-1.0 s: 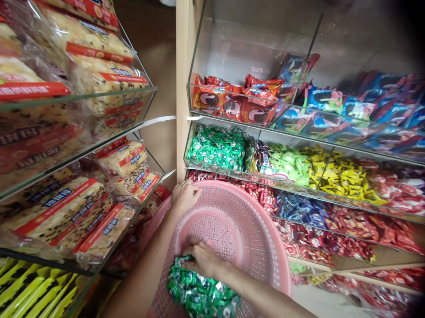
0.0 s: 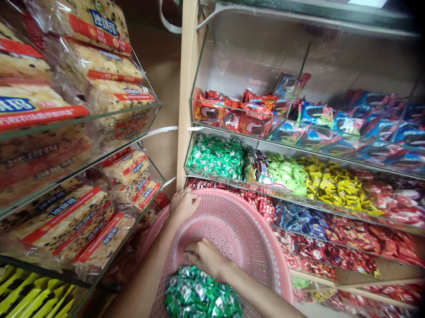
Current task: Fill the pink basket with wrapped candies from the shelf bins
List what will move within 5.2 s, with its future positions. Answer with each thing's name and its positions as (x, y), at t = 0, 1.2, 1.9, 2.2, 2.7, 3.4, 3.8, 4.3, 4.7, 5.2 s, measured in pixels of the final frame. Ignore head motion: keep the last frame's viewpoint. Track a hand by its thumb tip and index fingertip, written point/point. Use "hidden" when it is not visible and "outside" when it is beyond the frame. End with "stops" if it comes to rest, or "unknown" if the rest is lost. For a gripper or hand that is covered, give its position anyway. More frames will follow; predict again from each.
pink plastic basket: (214, 263) (212, 249) stops
right hand: (185, 255)/(186, 262) (212, 169)/(219, 164) (214, 169)/(217, 166) (216, 167)/(216, 163) (217, 171)/(218, 167) (218, 165)/(214, 155) (218, 163)/(209, 160) (219, 168)/(216, 163) (221, 167)/(219, 164) (216, 163)/(212, 153)

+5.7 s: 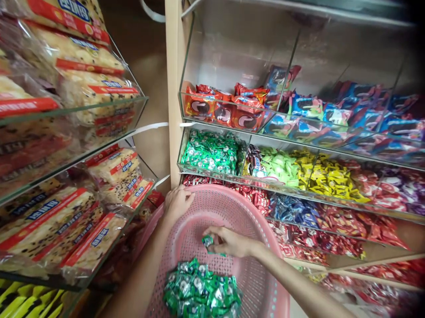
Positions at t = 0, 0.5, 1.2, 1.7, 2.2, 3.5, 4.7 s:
pink plastic basket: (212, 257) (210, 257) (211, 258) (211, 258) (211, 258) (209, 252) (208, 244)
green wrapped candy: (208, 241) (203, 271) hidden hidden hidden hidden hidden
right hand: (210, 252)/(202, 239) (220, 311)/(202, 281) outside/(211, 293) outside/(213, 302) outside (192, 316)/(186, 271) (216, 166)/(223, 162)

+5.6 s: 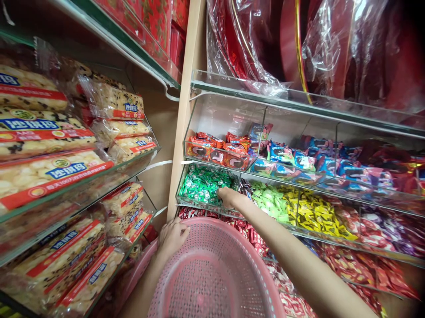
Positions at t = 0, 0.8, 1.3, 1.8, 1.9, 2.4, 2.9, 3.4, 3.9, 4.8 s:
right hand: (229, 206)/(220, 203) (215, 203)/(209, 193) (210, 199)/(207, 189) (211, 192)/(209, 192) (211, 189)/(210, 190) (206, 202)/(206, 193) (206, 201)/(204, 197) (202, 202)/(203, 194) (203, 198)/(206, 193) (203, 202)/(201, 191)

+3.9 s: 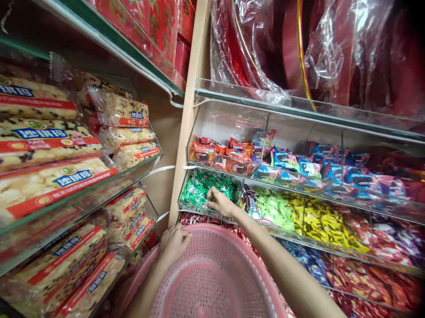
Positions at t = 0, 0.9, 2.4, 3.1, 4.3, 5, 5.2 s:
pink plastic basket: (205, 294) (205, 291) (207, 317) outside outside stops
small bunch of green wrapped candies: hidden (207, 199) (199, 282) (202, 314) hidden hidden hidden
right hand: (206, 204)/(208, 198) (205, 207)/(203, 196) (201, 280)/(200, 268) outside/(199, 310) outside outside outside

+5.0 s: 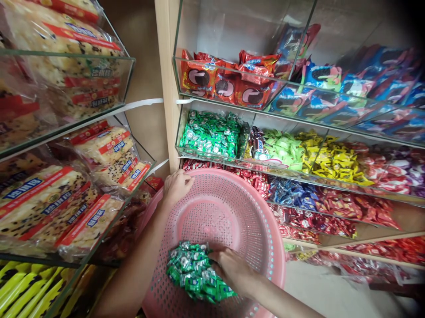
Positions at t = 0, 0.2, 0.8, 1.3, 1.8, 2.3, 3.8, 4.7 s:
pink plastic basket: (211, 244) (211, 244) (211, 243) (211, 241) (210, 235) (209, 229) (205, 220) (205, 220)
right hand: (215, 266)/(210, 265) (217, 268)/(212, 261) (209, 260)/(201, 240) (201, 292)/(194, 249) (191, 282)/(186, 243) (193, 160)/(190, 153) (180, 144)/(190, 134) (182, 143)/(183, 132)

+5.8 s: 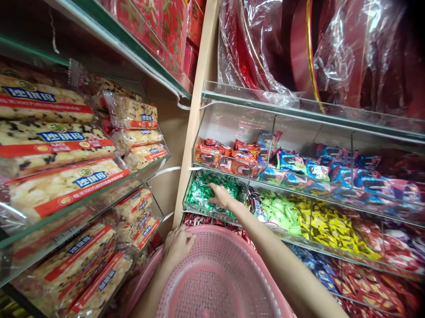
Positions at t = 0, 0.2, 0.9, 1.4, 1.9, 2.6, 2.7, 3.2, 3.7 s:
right hand: (210, 201)/(206, 186) (210, 198)/(207, 184) (209, 196)/(208, 193) (209, 199)/(206, 194) (210, 200)/(206, 191) (210, 201)/(207, 186) (210, 201)/(204, 189) stops

